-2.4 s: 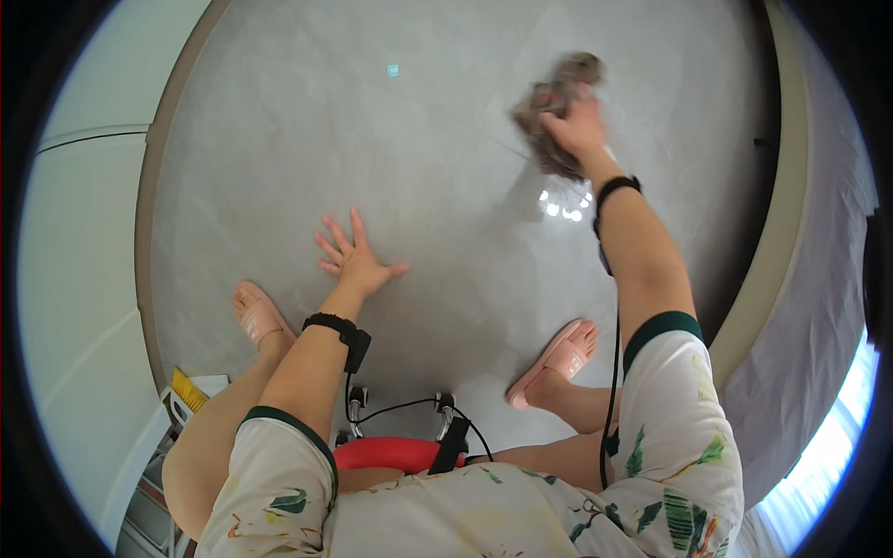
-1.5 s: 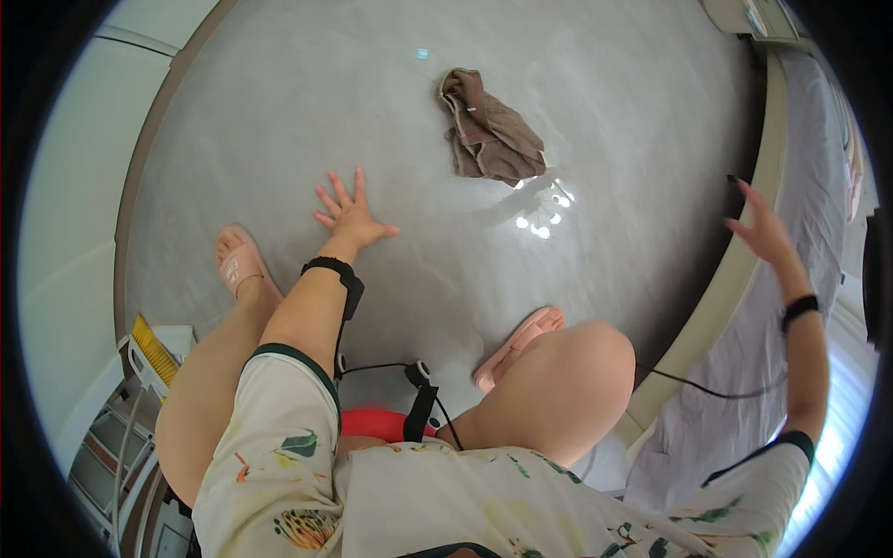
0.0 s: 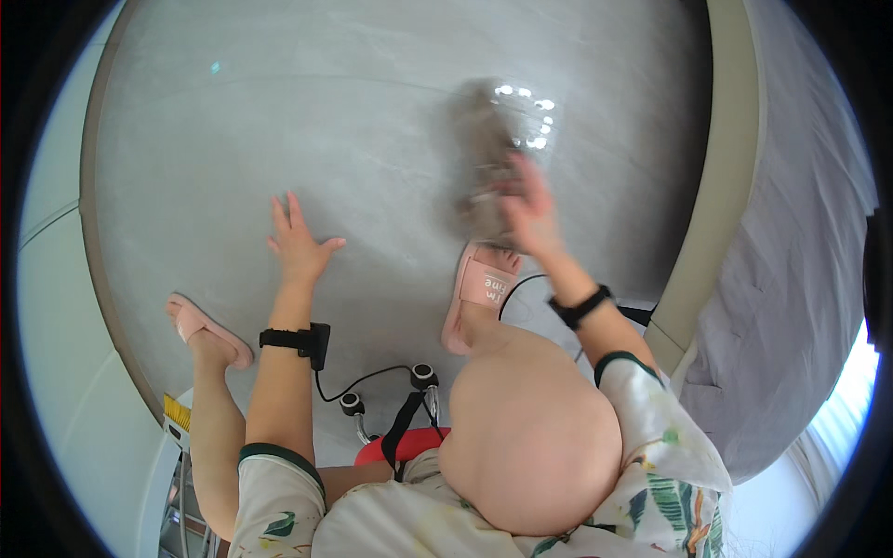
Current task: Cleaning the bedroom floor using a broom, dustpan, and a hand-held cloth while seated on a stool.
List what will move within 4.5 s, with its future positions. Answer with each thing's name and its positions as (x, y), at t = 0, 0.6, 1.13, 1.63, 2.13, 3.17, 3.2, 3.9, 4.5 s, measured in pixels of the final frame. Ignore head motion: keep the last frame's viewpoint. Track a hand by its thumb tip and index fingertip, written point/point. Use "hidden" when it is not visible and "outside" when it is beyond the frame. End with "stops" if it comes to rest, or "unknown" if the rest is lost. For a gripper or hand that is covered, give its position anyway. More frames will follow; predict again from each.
brown cleaning cloth: (486, 160) (595, 94) (380, 218) (632, 167) (382, 162) (336, 208) (335, 221) (250, 59) (302, 203)
left hand: (340, 241)/(292, 192) (366, 221)/(333, 163) (346, 281)/(306, 249) (347, 230)/(329, 178) (347, 235)/(326, 187) (259, 209)/(244, 187) (254, 204)/(233, 183) (258, 181)/(209, 161) (228, 191)/(215, 142)
right hand: (512, 209)/(515, 168) (586, 93)/(602, 79) (418, 230)/(392, 197) (612, 160)/(627, 148) (424, 177)/(409, 135) (362, 223)/(329, 226) (362, 220)/(328, 223) (257, 73)/(239, 62) (328, 226)/(305, 217)

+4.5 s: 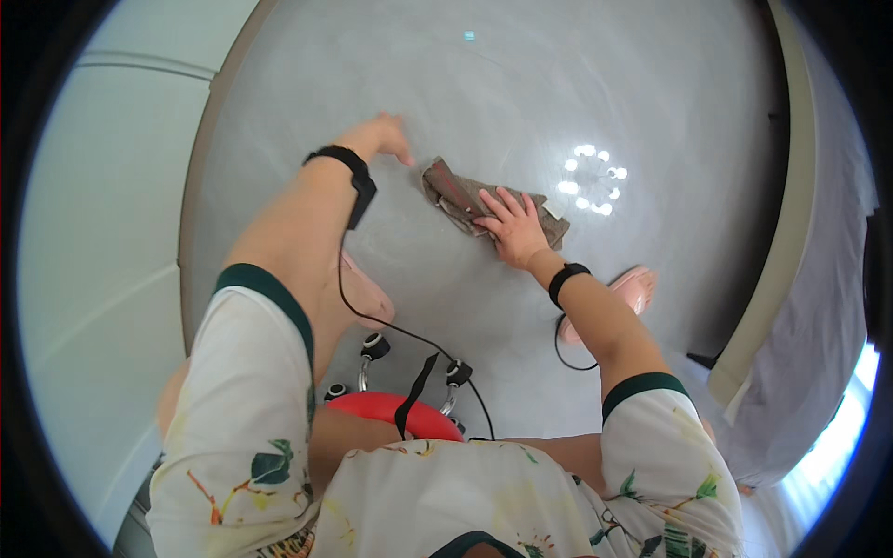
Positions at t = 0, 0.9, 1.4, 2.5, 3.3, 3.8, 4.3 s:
brown cleaning cloth: (486, 208) (500, 125) (603, 110) (512, 159) (382, 39) (563, 197) (560, 74)
left hand: (412, 161)/(405, 107) (387, 130)/(378, 83) (383, 119)/(358, 71) (391, 124)/(359, 75) (393, 124)/(361, 78) (391, 125)/(360, 75) (420, 67)/(384, 23)
right hand: (505, 239)/(485, 222) (511, 161)/(500, 131) (605, 110)/(618, 103) (546, 151)/(520, 137) (404, 45)/(388, 51) (582, 195)/(564, 200) (537, 52)/(563, 31)

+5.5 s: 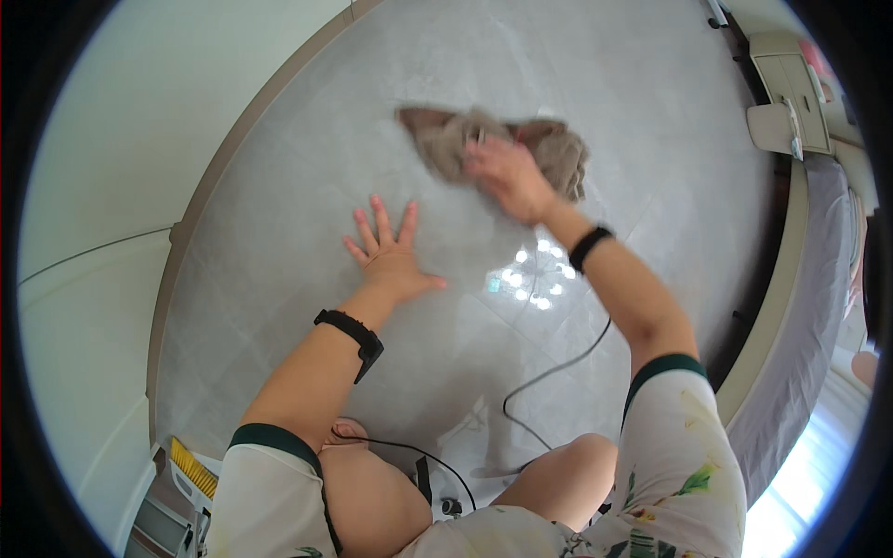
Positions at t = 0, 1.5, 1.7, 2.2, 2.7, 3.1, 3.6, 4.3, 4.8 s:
brown cleaning cloth: (491, 149) (348, 152) (359, 147) (525, 298) (546, 369) (483, 231) (276, 251) (465, 432) (476, 356)
right hand: (493, 184)/(475, 170) (318, 214)/(289, 219) (349, 190)/(315, 193) (508, 322)/(492, 302) (563, 364)/(585, 343) (450, 217)/(465, 181) (267, 288)/(243, 286) (449, 453)/(434, 454) (466, 360)/(479, 336)

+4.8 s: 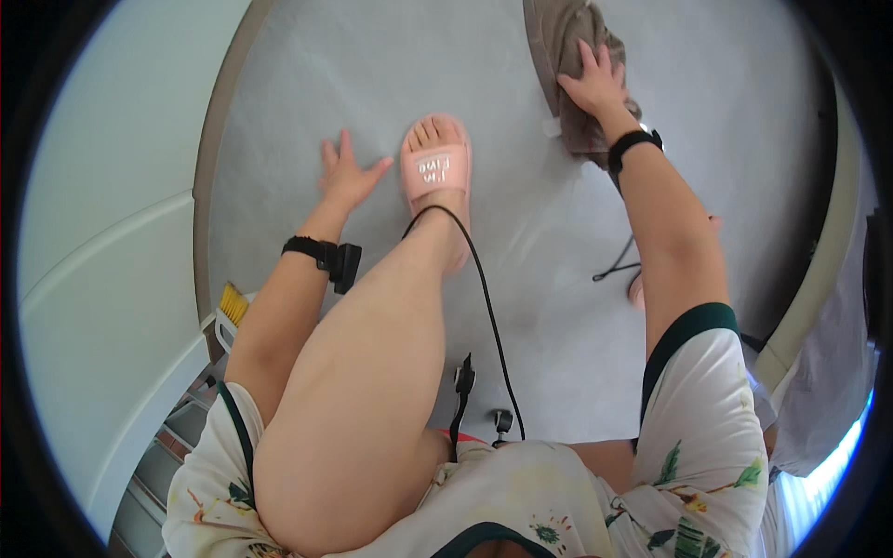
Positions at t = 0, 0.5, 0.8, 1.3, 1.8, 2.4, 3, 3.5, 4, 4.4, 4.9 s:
brown cleaning cloth: (579, 73) (523, 204) (540, 264) (753, 421) (701, 429) (616, 408) (637, 288) (631, 417) (699, 335) (597, 257) (640, 397)
left hand: (390, 161)/(339, 126) (384, 122)/(327, 93) (344, 126)/(262, 70) unknown
right hand: (570, 79)/(574, 48) (516, 221)/(496, 198) (568, 243)/(560, 200) (784, 464)/(806, 438) (723, 447)/(723, 438) (626, 391)/(625, 404) (625, 302)/(639, 278) (637, 416)/(643, 420) (690, 327)/(709, 324) (596, 273)/(603, 241) (641, 385)/(656, 385)

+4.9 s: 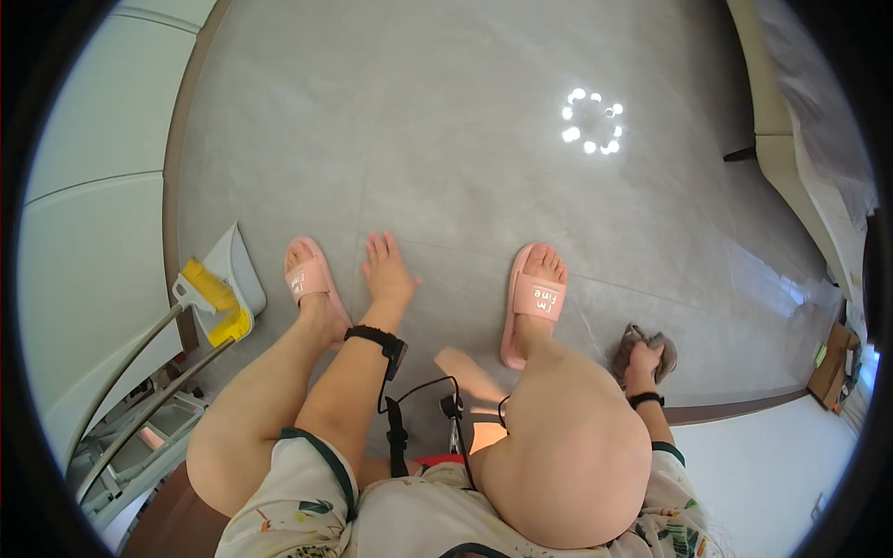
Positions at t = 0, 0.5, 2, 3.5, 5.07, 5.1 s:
brown cleaning cloth: (642, 354) (472, 170) (452, 360) (436, 144) (554, 277) (545, 261)
left hand: (410, 280)/(378, 238) (414, 281)/(383, 233) (369, 279)/(340, 262) (355, 275)/(337, 267) (387, 328)/(387, 331) (384, 326)/(383, 328)
right hand: (636, 339)/(658, 335) (477, 201)/(470, 162) (474, 364)/(457, 378) (459, 136)/(433, 119) (546, 262)/(569, 239) (536, 253)/(555, 228)

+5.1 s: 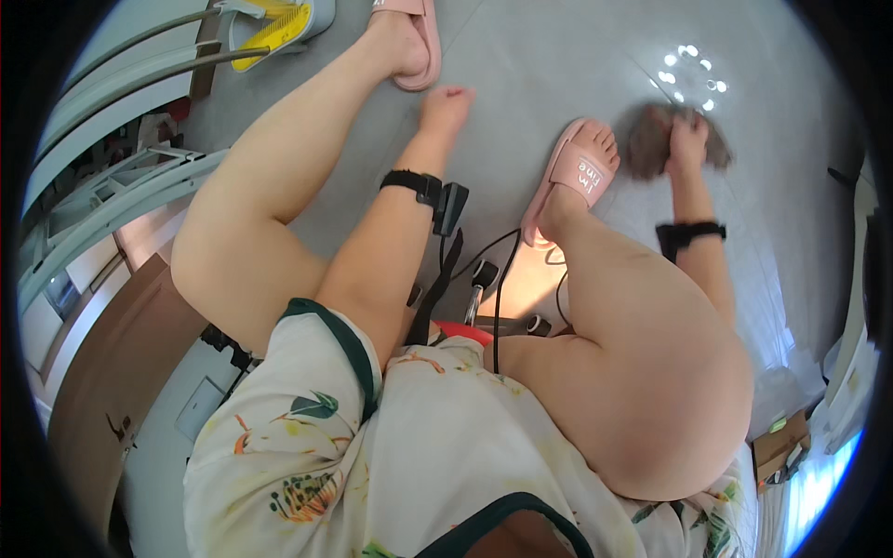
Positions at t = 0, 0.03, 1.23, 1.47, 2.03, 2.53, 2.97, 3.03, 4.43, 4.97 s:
brown cleaning cloth: (670, 139) (672, 118) (644, 57) (641, 180) (691, 23) (671, 303) (632, 37) (642, 57) (705, 243) (697, 214)
left hand: (468, 100)/(462, 108) (467, 95)/(460, 101) (489, 68)/(471, 61) (516, 77)/(498, 60) (518, 98)/(499, 46) (523, 100)/(505, 41) stops
right hand: (673, 118)/(696, 117) (671, 101)/(692, 97) (663, 117)/(637, 92) (644, 223)/(625, 208) (726, 71)/(715, 30) (668, 276)/(674, 283) (649, 56)/(670, 42) (680, 82)/(698, 65) (689, 245)/(717, 252) (674, 214)/(706, 226)

